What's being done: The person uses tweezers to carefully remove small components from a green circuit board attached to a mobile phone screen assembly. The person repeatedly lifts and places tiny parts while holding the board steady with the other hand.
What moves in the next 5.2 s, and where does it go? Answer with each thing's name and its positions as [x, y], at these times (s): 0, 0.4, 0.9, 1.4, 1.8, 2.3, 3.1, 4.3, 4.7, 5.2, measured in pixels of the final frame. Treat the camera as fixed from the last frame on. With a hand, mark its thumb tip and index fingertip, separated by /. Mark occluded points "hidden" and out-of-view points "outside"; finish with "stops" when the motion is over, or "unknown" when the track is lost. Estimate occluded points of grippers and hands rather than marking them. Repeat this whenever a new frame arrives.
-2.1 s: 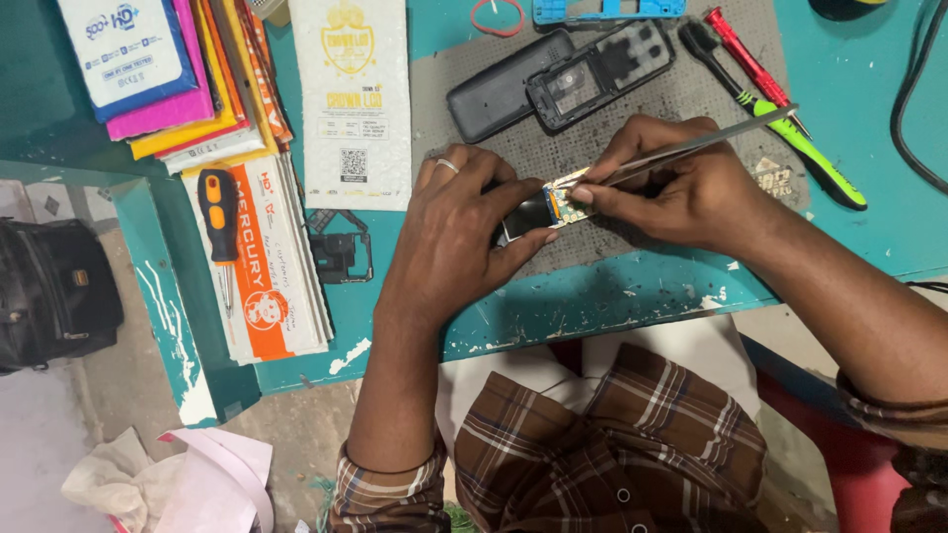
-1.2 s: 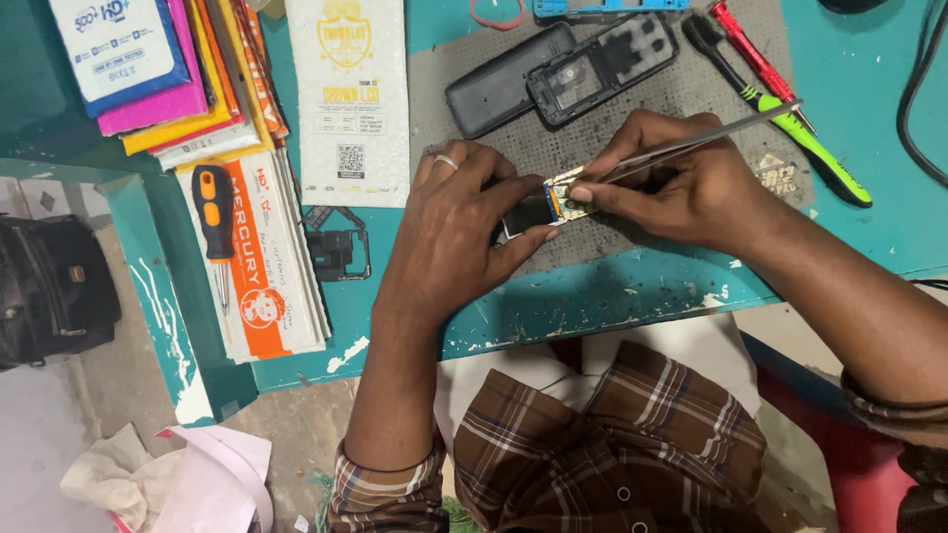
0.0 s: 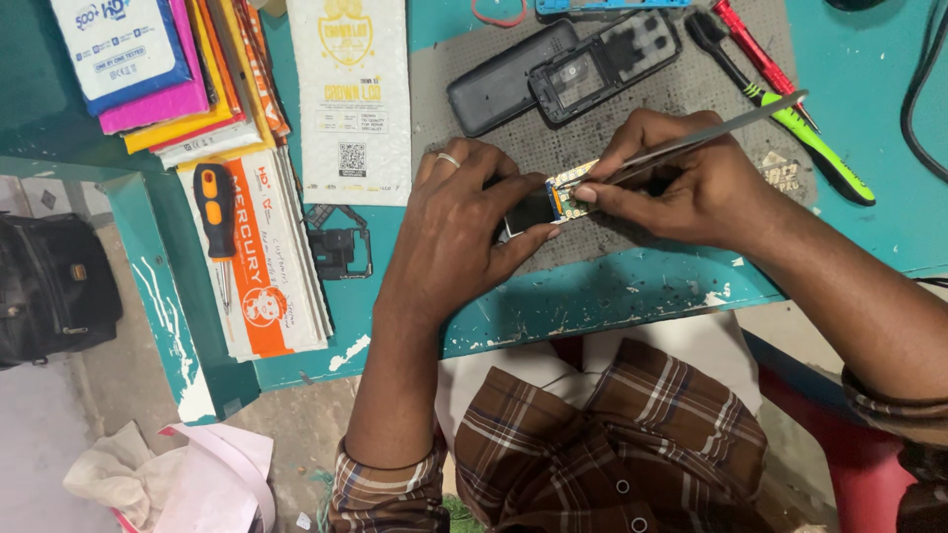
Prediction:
metal tweezers: [686, 142] [685, 140] [685, 145] [684, 139] [680, 135] [682, 137] [699, 161] [688, 163] stops
right hand: [593, 199]/[607, 181] [591, 197]/[608, 177] [592, 199]/[606, 178] [592, 197]/[605, 173] [591, 198]/[604, 175] [591, 198]/[605, 172] [603, 213]/[620, 193] [591, 218]/[604, 200] stops

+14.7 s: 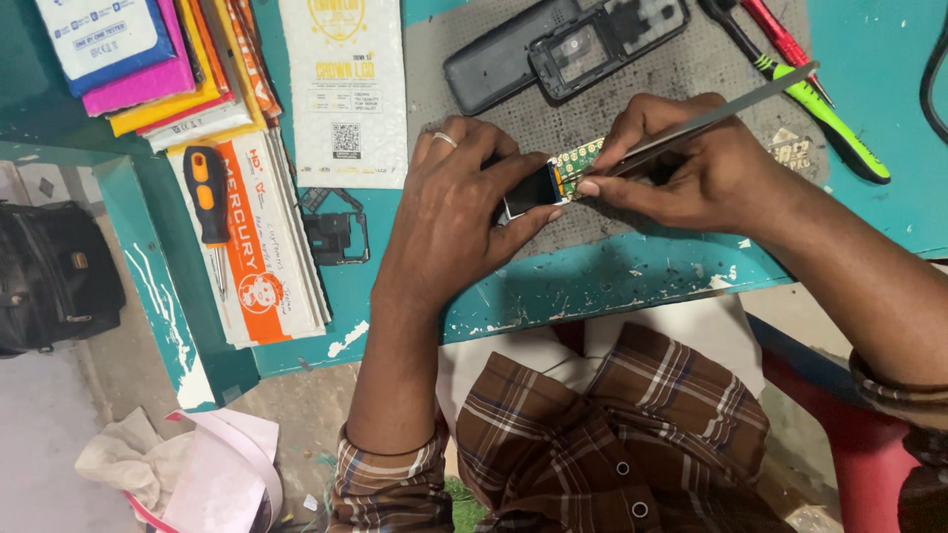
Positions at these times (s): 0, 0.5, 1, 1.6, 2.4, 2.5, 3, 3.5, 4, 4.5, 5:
metal tweezers: [692, 124] [840, 31] [809, 51] [796, 45] [749, 83] [752, 117] [767, 236] [739, 312] [740, 329] [765, 255] [764, 218]
green phone circuit board with screen: [557, 179] [559, 178] [550, 172] [554, 173] [544, 164] [547, 167] [546, 176] stops
left hand: [560, 219]/[541, 161] [549, 215]/[540, 135] [563, 222]/[556, 179] [545, 201]/[547, 132] [548, 220]/[561, 172] [541, 215]/[554, 171] [625, 262]/[611, 204] [611, 293]/[615, 274] [595, 281]/[589, 246] [549, 224]/[531, 177] [576, 205]/[545, 168]
right hand: [596, 196]/[611, 174] [699, 25]/[739, 8] [670, 38]/[711, 7] [665, 57]/[671, 26] [623, 140]/[631, 109] [629, 160]/[642, 132] [684, 254]/[693, 220] [675, 309]/[673, 291] [659, 315]/[671, 286] [684, 236]/[688, 214] [693, 204]/[700, 174]

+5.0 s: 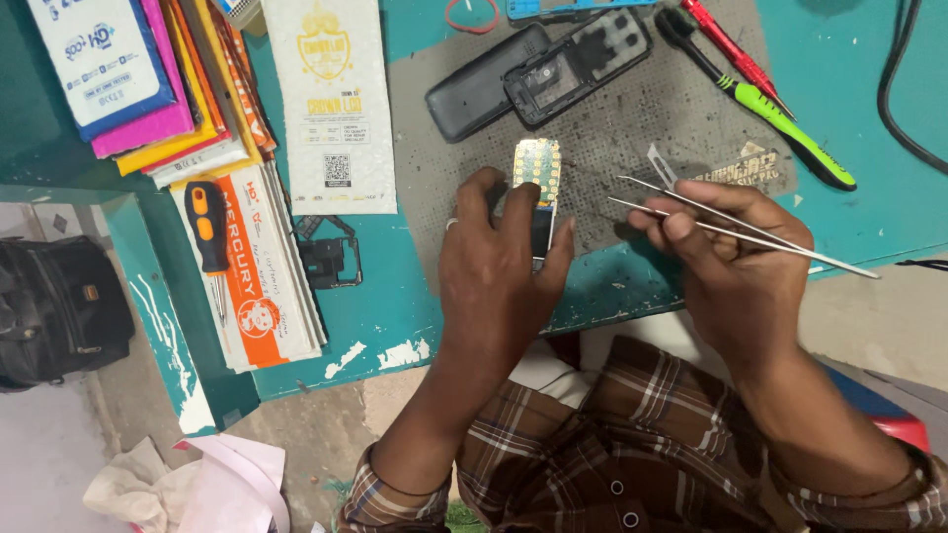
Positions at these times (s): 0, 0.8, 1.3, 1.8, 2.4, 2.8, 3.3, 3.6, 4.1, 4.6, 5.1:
metal tweezers: [741, 231] [713, 167] [686, 171] [673, 166] [672, 167] [669, 165] [665, 166] [664, 169] [692, 130] [688, 145] [688, 150]
green phone circuit board with screen: [535, 198] [555, 204] [551, 210] [547, 210] [547, 211] [545, 211] [543, 212] [544, 212] [550, 209] stops
left hand: [561, 225]/[528, 192] [568, 283]/[560, 200] [571, 286]/[556, 198] [576, 284]/[556, 193] [580, 283]/[558, 193] [579, 280]/[555, 193] [577, 280]/[554, 192] [576, 280]/[552, 193] [584, 279]/[525, 157] [579, 269]/[540, 160] [585, 267]/[543, 162]
right hand: [672, 220]/[678, 192] [617, 192]/[616, 173] [599, 202]/[598, 182] [588, 199]/[591, 185] [587, 201]/[588, 188] [583, 202]/[587, 191] [581, 203]/[587, 187] [580, 204]/[586, 188] [595, 184]/[601, 156] [594, 192]/[602, 174] [595, 194]/[604, 176]

